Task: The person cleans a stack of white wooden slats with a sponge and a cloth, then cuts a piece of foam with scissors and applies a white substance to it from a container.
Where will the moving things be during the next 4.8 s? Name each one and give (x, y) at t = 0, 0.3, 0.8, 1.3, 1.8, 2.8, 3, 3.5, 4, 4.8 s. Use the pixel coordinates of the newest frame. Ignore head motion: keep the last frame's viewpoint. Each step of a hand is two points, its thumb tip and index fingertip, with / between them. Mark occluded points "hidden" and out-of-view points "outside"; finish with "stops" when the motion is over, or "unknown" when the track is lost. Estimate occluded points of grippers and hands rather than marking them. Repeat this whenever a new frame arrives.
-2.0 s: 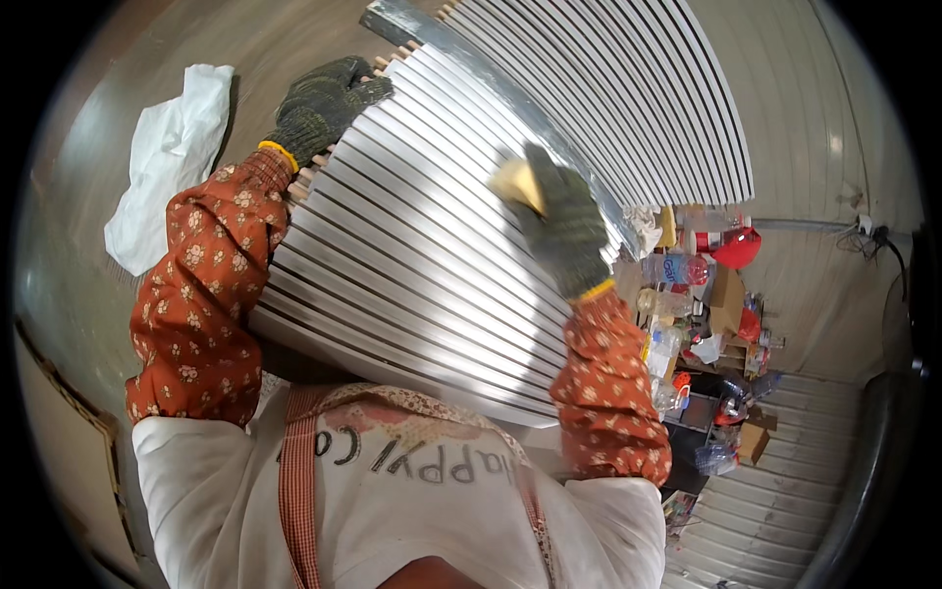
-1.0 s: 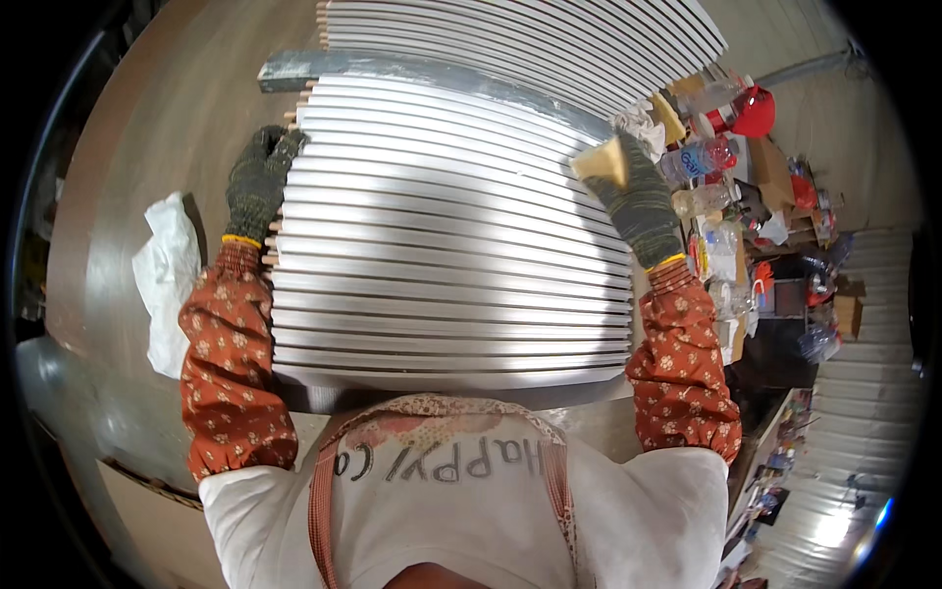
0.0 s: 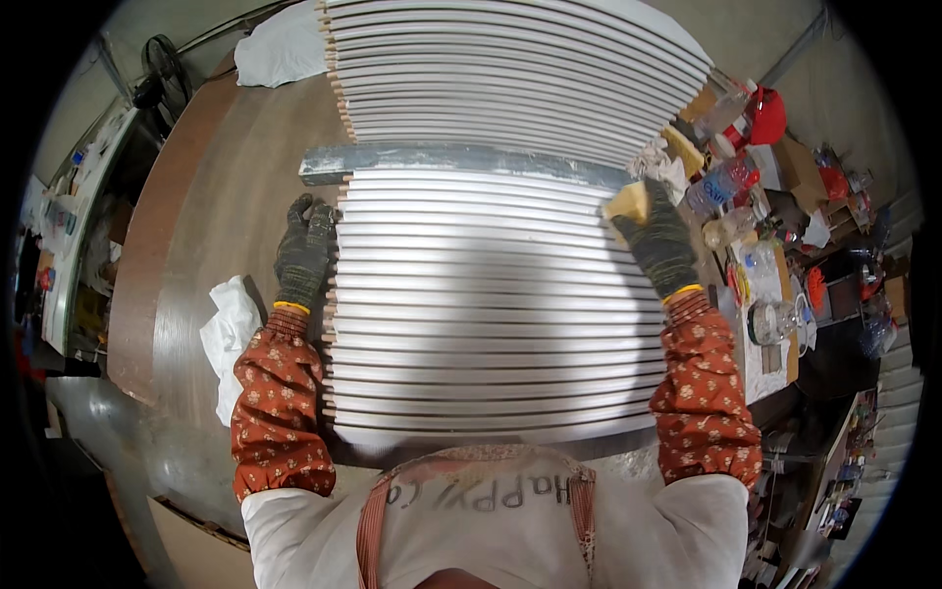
yellow sponge: (627, 203) (454, 166) (651, 202) (405, 162) (646, 197) (567, 180) (571, 179) (601, 199) (569, 249) (684, 299)
left hand: (325, 209)/(317, 202) (352, 196)/(337, 163) (363, 202)/(349, 166) (354, 199)/(342, 165) (342, 200)/(337, 169) (323, 193)/(320, 174) (322, 191)/(320, 173) (310, 179)/(325, 187) (320, 186)/(325, 175) (351, 325)/(340, 272)
right hand: (621, 216)/(650, 179) (448, 188)/(471, 138) (633, 202)/(664, 173) (414, 176)/(427, 142) (639, 211)/(656, 173) (566, 187)/(564, 154) (576, 185)/(578, 143) (614, 198)/(624, 172) (587, 254)/(594, 213) (667, 303)/(700, 276)

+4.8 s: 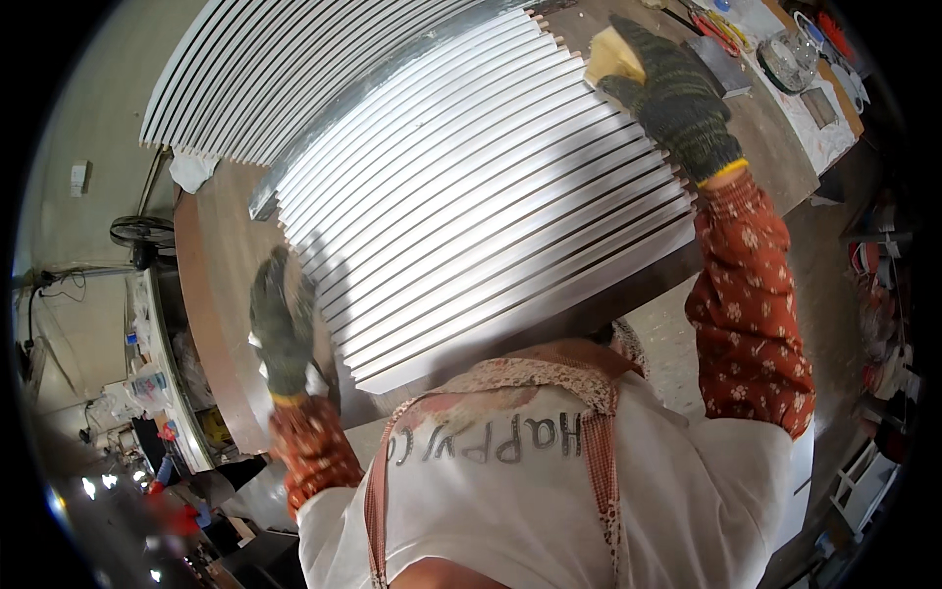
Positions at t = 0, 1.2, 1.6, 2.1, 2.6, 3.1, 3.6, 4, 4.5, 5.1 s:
yellow sponge: (612, 59) (554, 139) (305, 303) (353, 231) (500, 118) (352, 301) (407, 248) (567, 143) (416, 236) (317, 375)
stack of white wooden slats: (464, 199) (464, 199) (464, 199) (464, 199) (464, 199) (464, 199) (421, 236) (439, 212) (401, 268) (401, 268)
left hand: (312, 281)/(284, 250) (474, 370)/(466, 340) (478, 354)/(462, 331) (477, 358)/(464, 334) (403, 354)/(344, 359) (410, 348)/(355, 369) (350, 346)/(318, 347) (353, 319)/(327, 306) (469, 318)/(440, 299) (497, 293)/(473, 264)
right hand: (597, 76)/(606, 24) (540, 150)/(549, 92) (316, 308)/(284, 264) (354, 249)/(327, 199) (511, 135)/(467, 80) (367, 300)/(306, 294) (432, 244)/(354, 237) (565, 168)/(573, 104) (446, 256)/(376, 207) (342, 373)/(300, 383)

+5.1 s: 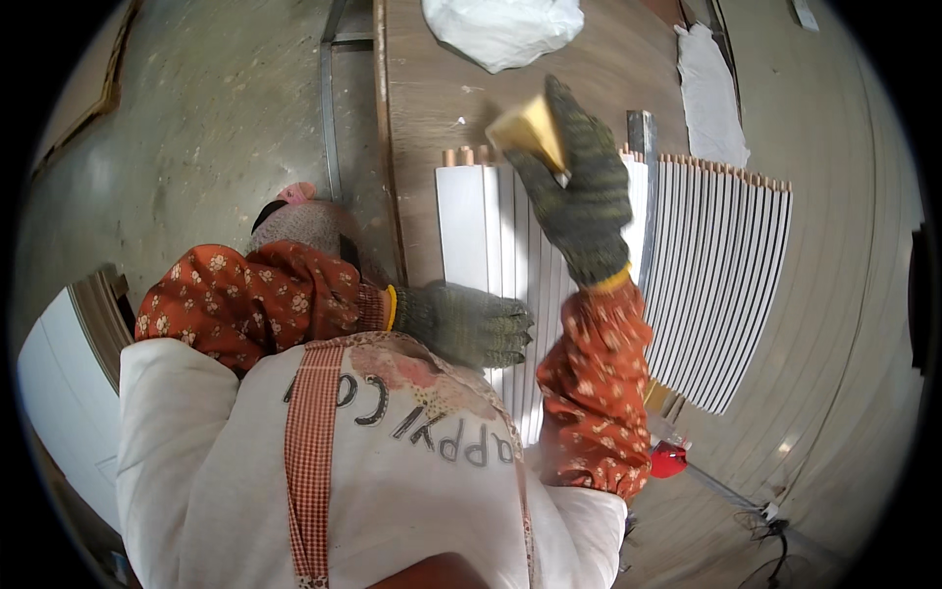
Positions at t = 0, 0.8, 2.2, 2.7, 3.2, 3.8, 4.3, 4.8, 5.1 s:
yellow sponge: (530, 133) (526, 110) (629, 176) (590, 166) (589, 217) (618, 304) (593, 367) (570, 450) (539, 485)
white wiping cloth: (502, 27) (502, 27) (502, 27) (502, 27) (502, 27) (502, 27) (502, 27) (502, 27) outside
left hand: (486, 350)/(522, 348) (492, 340)/(528, 346) (487, 360)/(517, 361) (481, 383)/(519, 373) (469, 388)/(503, 375) (468, 390)/(509, 372) (470, 383)/(510, 368) (483, 316)/(515, 310) (526, 26)/outside
right hand: (505, 160)/(538, 96) (513, 137)/(509, 83) (610, 177)/(641, 140) (580, 184)/(615, 137) (589, 232)/(628, 192) (600, 299)/(624, 288) (578, 363)/(627, 352) (567, 443)/(588, 453) (541, 479)/(557, 499)

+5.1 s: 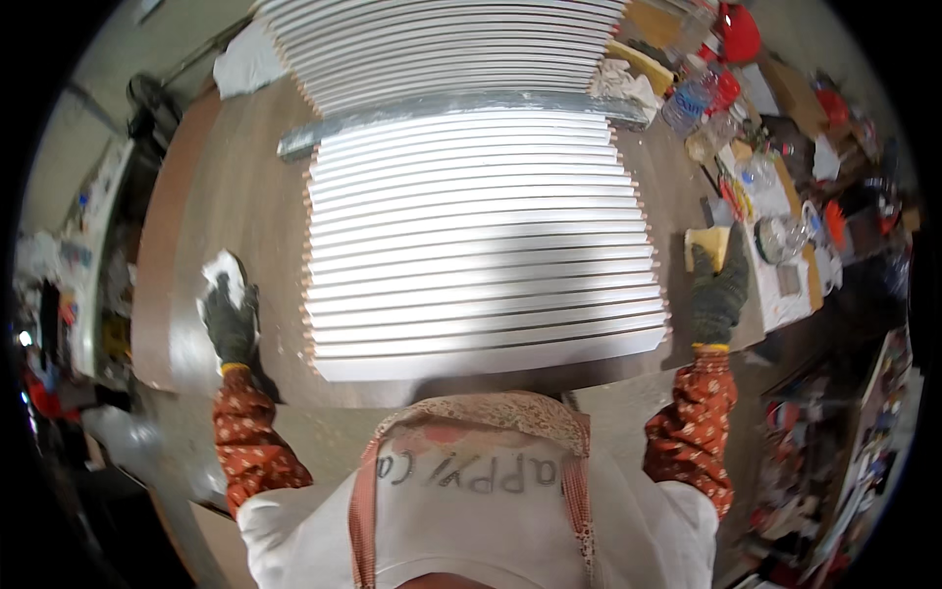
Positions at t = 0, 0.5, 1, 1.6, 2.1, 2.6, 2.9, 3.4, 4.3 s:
yellow sponge: (706, 247) (611, 114) (589, 104) stops
white wiping cloth: (224, 286) (451, 94) (366, 160) (382, 154) (544, 158) (426, 171) (524, 164) (452, 173) (500, 228)
left hand: (243, 289)/(218, 276) (423, 133)/(442, 106) (367, 199)/(391, 174) (374, 197)/(398, 174) (528, 216)/(554, 187) (421, 216)/(442, 186) (505, 210)/(533, 187) (463, 228)/(484, 196) (531, 281)/(552, 252)
right hand: (698, 244)/(735, 224) (613, 115)/(636, 104) (595, 104)/(610, 92) (598, 103)/(612, 90) (589, 106)/(604, 97) (598, 99)/(609, 89) (592, 101)/(598, 94) (592, 102)/(612, 90) (591, 100)/(597, 89)

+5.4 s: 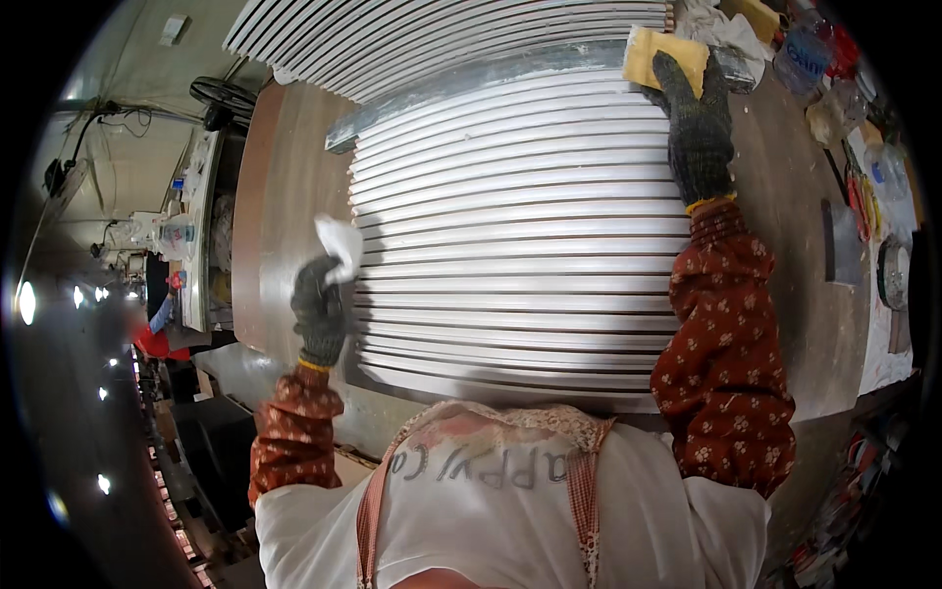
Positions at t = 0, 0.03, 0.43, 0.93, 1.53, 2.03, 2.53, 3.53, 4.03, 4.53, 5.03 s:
yellow sponge: (665, 62) (666, 60) (663, 65) (654, 68) (638, 92) (596, 113) (627, 96) (562, 89) (564, 50) (527, 47) (517, 66)
white wiping cloth: (339, 246) (335, 229) (434, 143) (318, 228) (316, 243) stops
left hand: (341, 289)/(339, 264) (355, 266)/(355, 240) (451, 180)/(469, 163) (341, 199)/(317, 176) (401, 176)/(380, 151) stops
right hand: (662, 61)/(679, 47) (663, 61)/(681, 47) (658, 63)/(678, 48) (663, 88)/(662, 66) (624, 89)/(643, 51) (594, 157)/(585, 73) (608, 148)/(604, 75) (567, 122)/(546, 75) (565, 102)/(564, 59) (530, 99)/(505, 39) (521, 99)/(503, 53)

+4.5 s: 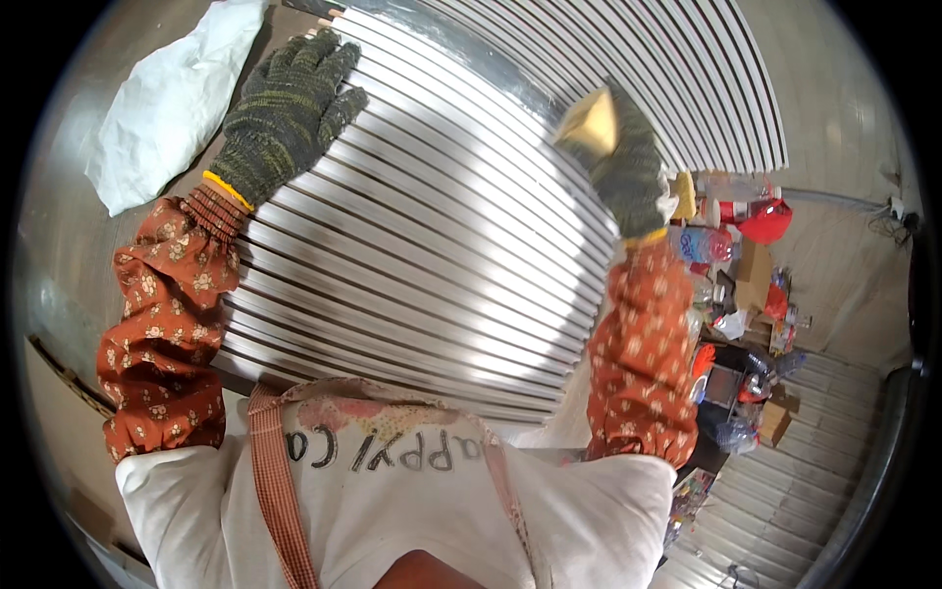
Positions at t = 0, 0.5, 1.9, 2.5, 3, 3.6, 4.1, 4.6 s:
yellow sponge: (587, 122) (574, 131) (619, 136) (599, 152) (597, 153) (534, 210) (597, 151) (608, 163)
left hand: (355, 95)/(353, 45) (357, 96)/(352, 46) (347, 349)/(325, 303) (329, 328)/(303, 293) stops
right hand: (544, 150)/(578, 96) (548, 151)/(575, 111) (568, 149)/(596, 113) (566, 170)/(591, 130) (560, 173)/(592, 123) (533, 220)/(565, 163) (575, 172)/(606, 123) (585, 178)/(626, 134)

